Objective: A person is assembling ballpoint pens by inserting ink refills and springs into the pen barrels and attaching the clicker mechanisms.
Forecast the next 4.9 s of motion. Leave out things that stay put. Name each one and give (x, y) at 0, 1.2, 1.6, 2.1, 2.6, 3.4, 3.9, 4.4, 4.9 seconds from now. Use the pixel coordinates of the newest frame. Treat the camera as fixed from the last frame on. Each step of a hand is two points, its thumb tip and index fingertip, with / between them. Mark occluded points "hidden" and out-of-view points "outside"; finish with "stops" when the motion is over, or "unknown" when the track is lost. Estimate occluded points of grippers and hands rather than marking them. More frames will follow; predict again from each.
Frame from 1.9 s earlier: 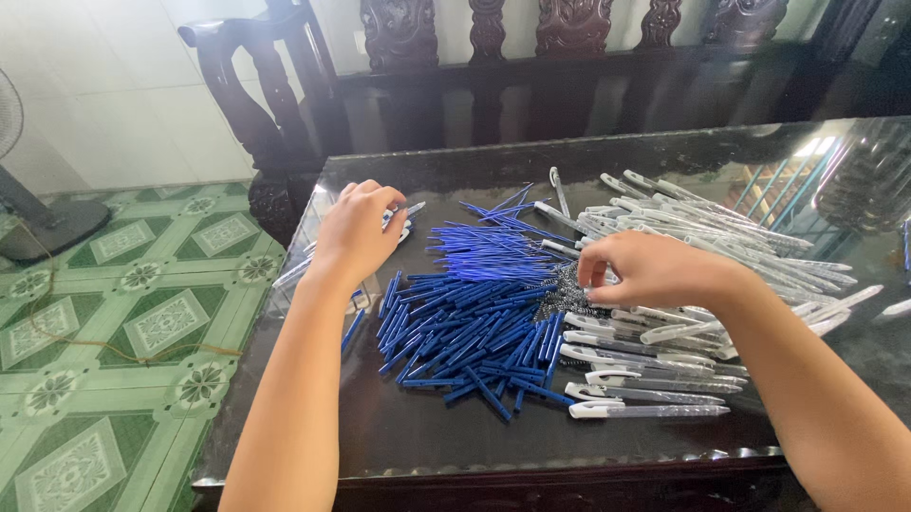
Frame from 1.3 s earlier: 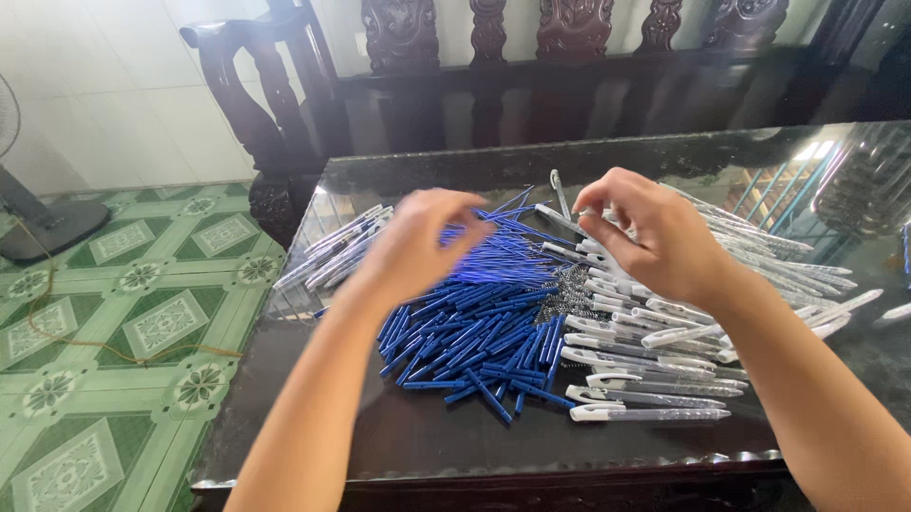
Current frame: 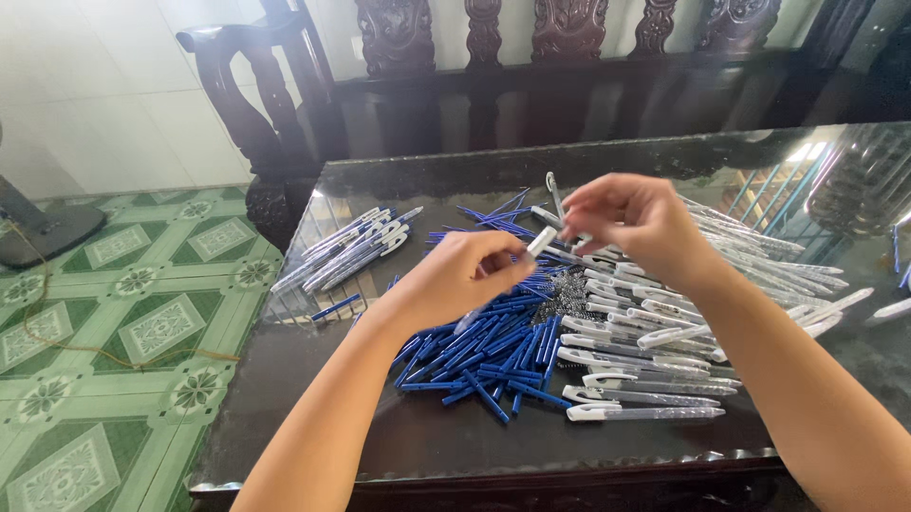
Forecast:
clear pen barrel with white clip: (508, 276) (500, 268) (504, 274) (504, 276) (513, 265) (434, 271) (442, 260) hidden hidden
thin blue ink refill: hidden hidden (557, 180) (584, 185) (600, 195) (489, 167) (494, 168) (542, 230) (542, 226)
left hand: (525, 272)/(529, 267) (519, 259)/(518, 263) (519, 265)/(519, 266) (524, 269)/(528, 268) (538, 256)/(546, 274) (473, 192)/(496, 206) (474, 182)/(481, 232) (520, 247)/(523, 263) (517, 241)/(518, 264)
right hand: (569, 226)/(564, 205) (528, 287)/(531, 282) (560, 219)/(553, 215) (551, 220)/(550, 218) (560, 235)/(552, 231) (513, 310)/(508, 298) (507, 322)/(516, 315) (590, 188)/(574, 187) (589, 195)/(576, 191)

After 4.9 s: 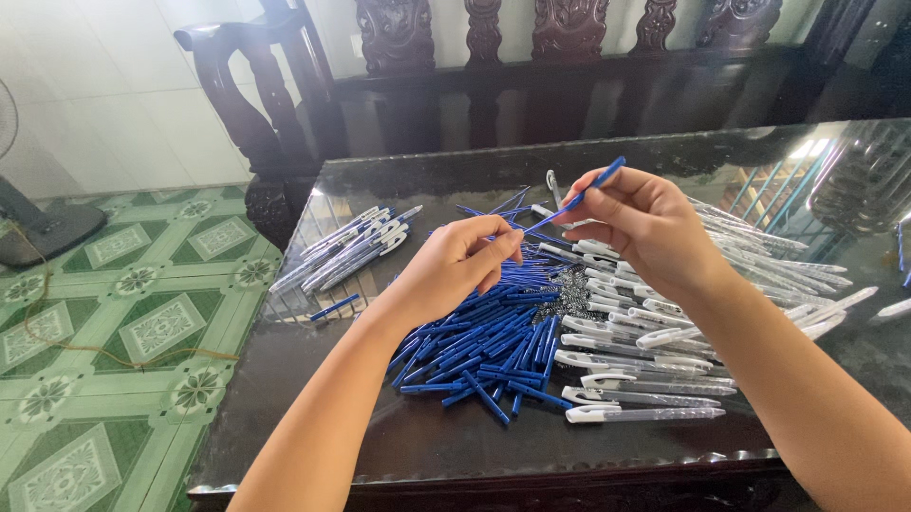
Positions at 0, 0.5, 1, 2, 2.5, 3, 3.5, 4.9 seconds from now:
clear pen barrel with white clip: hidden hidden (485, 273) (499, 282) (505, 279) (331, 217) (330, 246) (329, 272)
dark blue clicker tube: (595, 183) (579, 196) (528, 243) hidden hidden hidden hidden hidden
left hand: (516, 239)/(517, 261) (515, 236)/(519, 264) (539, 281)/(526, 261) (536, 302)/(538, 227) (546, 312)/(545, 231) (346, 219)/(342, 205) (371, 230)/(360, 217) (468, 189)/(478, 176)
right hand: (588, 192)/(576, 188) (585, 194)/(572, 169) (549, 235)/(528, 231) (532, 266)/(541, 286) (527, 257)/(551, 301) (592, 257)/(598, 251) (596, 271)/(600, 268) (533, 305)/(554, 289)

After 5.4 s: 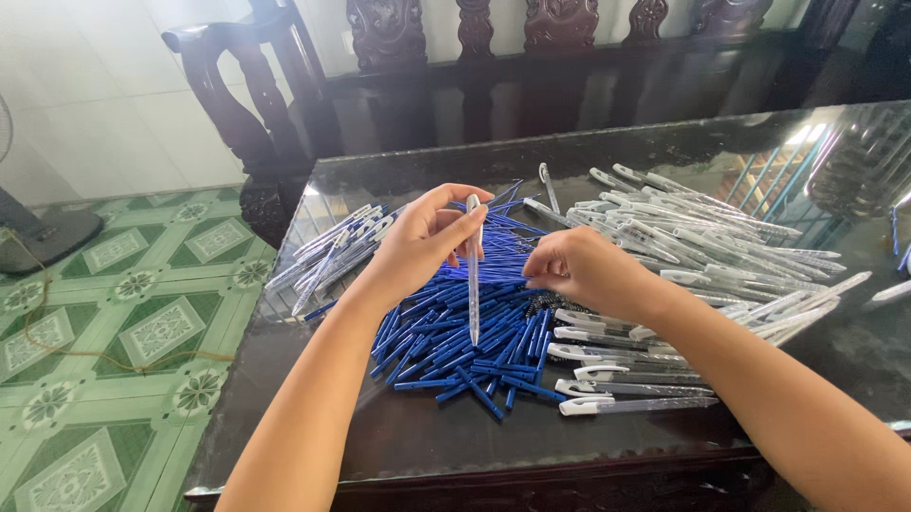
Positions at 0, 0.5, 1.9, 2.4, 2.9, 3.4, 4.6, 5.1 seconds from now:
clear pen barrel with white clip: (473, 269) (474, 276) (481, 294) (485, 307) (466, 300) (489, 307) (494, 311) (498, 321)
left hand: (482, 214)/(489, 197) (487, 221)/(493, 205) (500, 244)/(508, 229) (508, 263)/(514, 245) (491, 262)/(508, 244) (519, 260)/(527, 259) (527, 260)/(534, 261) (520, 280)/(533, 258)
right hand: (532, 285)/(534, 291) (544, 280)/(552, 280) (538, 274)/(534, 268) (549, 257)/(539, 265) (541, 252)/(532, 246) (538, 246)/(524, 238) (543, 241)/(536, 236) (533, 243)/(531, 253)

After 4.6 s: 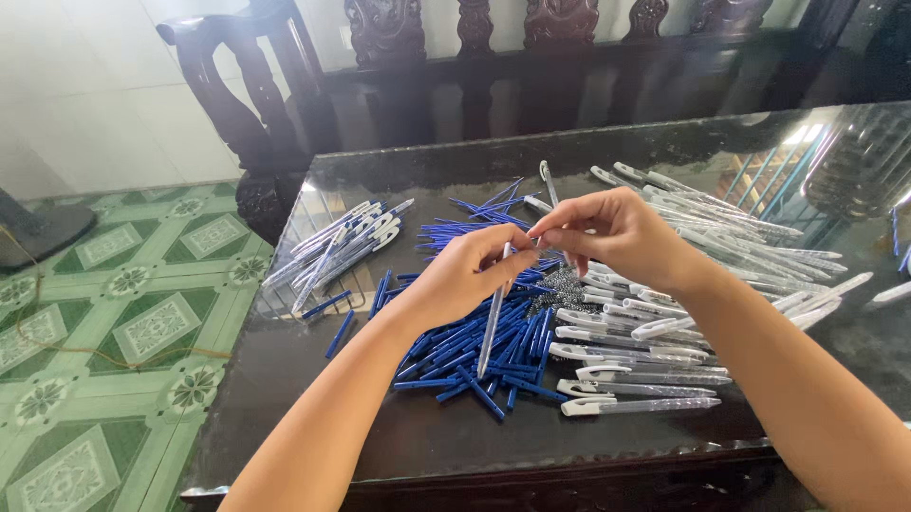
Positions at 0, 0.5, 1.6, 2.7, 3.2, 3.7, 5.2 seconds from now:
clear pen barrel with white clip: (495, 309) (498, 319) (490, 292) (468, 240) (478, 242) (507, 264) (436, 250)
thin blue ink refill: hidden hidden hidden (517, 189) (511, 201) (599, 170) (472, 149)
left hand: (529, 258)/(536, 259) (521, 278)/(534, 256) (527, 242)/(544, 249) (496, 218)/(508, 211) (510, 224)/(517, 215) (538, 256)/(553, 233) (457, 171)/(490, 189)
right hand: (545, 239)/(537, 234) (535, 241)/(533, 251) (533, 230)/(524, 217) (563, 203)/(557, 194) (532, 259)/(523, 256) (548, 220)/(553, 207) (507, 295)/(516, 265)

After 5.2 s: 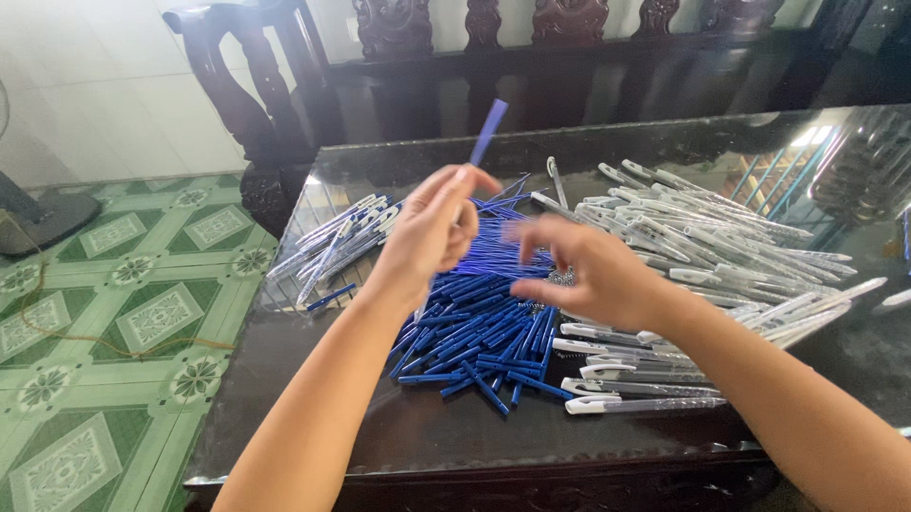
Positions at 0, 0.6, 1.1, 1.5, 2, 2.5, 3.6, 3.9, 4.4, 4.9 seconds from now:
clear pen barrel with white clip: (443, 247) (430, 247) hidden hidden hidden hidden hidden (495, 266) (498, 275) (367, 219)
thin blue ink refill: (481, 146) (468, 144) (484, 162) (529, 217) (541, 220) (534, 214) hidden hidden hidden hidden
dark blue clicker tube: hidden hidden hidden (570, 184) (579, 185) (585, 178) (555, 213) (534, 236) hidden hidden
left hand: (465, 169)/(498, 187) (452, 159)/(466, 203) (472, 177)/(489, 185) (510, 227)/(512, 255) (517, 232)/(523, 258) (511, 225)/(522, 248) (522, 233)/(524, 254) (549, 287)/(545, 220) (533, 296)/(549, 203) (359, 232)/(368, 186)
right hand: (513, 294)/(522, 264) (486, 326)/(492, 299) (502, 314)/(513, 307) (567, 203)/(557, 201) (571, 195)/(561, 197) (575, 181)/(571, 185) (577, 184)/(546, 194) (544, 239)/(549, 223) (532, 268)/(539, 257) (585, 264)/(599, 258)

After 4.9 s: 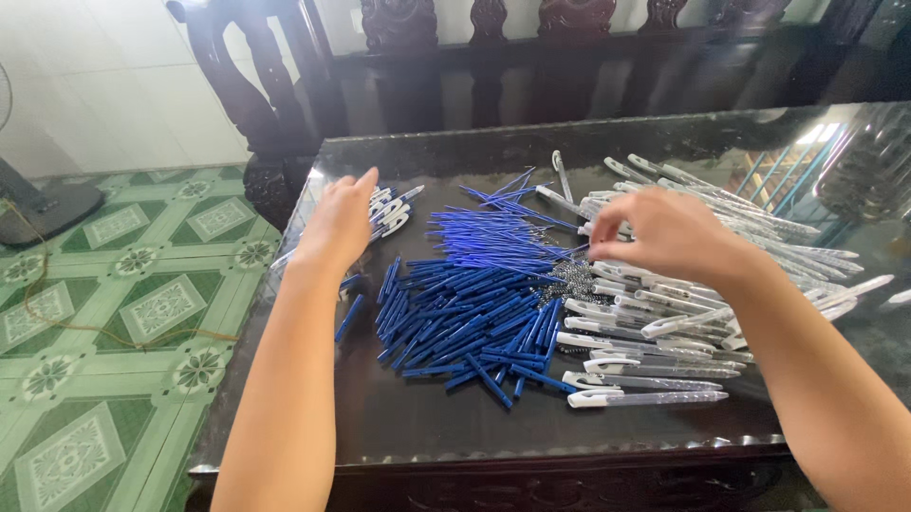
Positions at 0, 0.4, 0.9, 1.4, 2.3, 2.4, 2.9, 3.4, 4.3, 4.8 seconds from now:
clear pen barrel with white clip: (370, 210) (372, 225) (366, 255) stops
clear pen barrel with white clip: hidden hidden (606, 222) (471, 221) (509, 251) (509, 251) (509, 249) (500, 236) (503, 236) (507, 244)
thin blue ink refill: hidden hidden hidden hidden hidden hidden hidden hidden (624, 154) (576, 205)
left hand: (362, 223)/(372, 178) (381, 211)/(375, 194) (512, 223)/(506, 183) (496, 202)/(479, 228) (519, 255)/(541, 226) (520, 254)/(544, 224) (521, 255)/(546, 226) (516, 227)/(532, 197) (525, 236)/(513, 250) (531, 239)/(539, 248)
right hand: (588, 258)/(602, 252) (614, 278)/(626, 266) (582, 202)/(575, 193) (547, 282)/(558, 273) (573, 205)/(577, 192) (570, 209)/(573, 195) (568, 209)/(573, 190) (529, 263)/(530, 250) (611, 160)/(608, 155) (536, 235)/(539, 215)

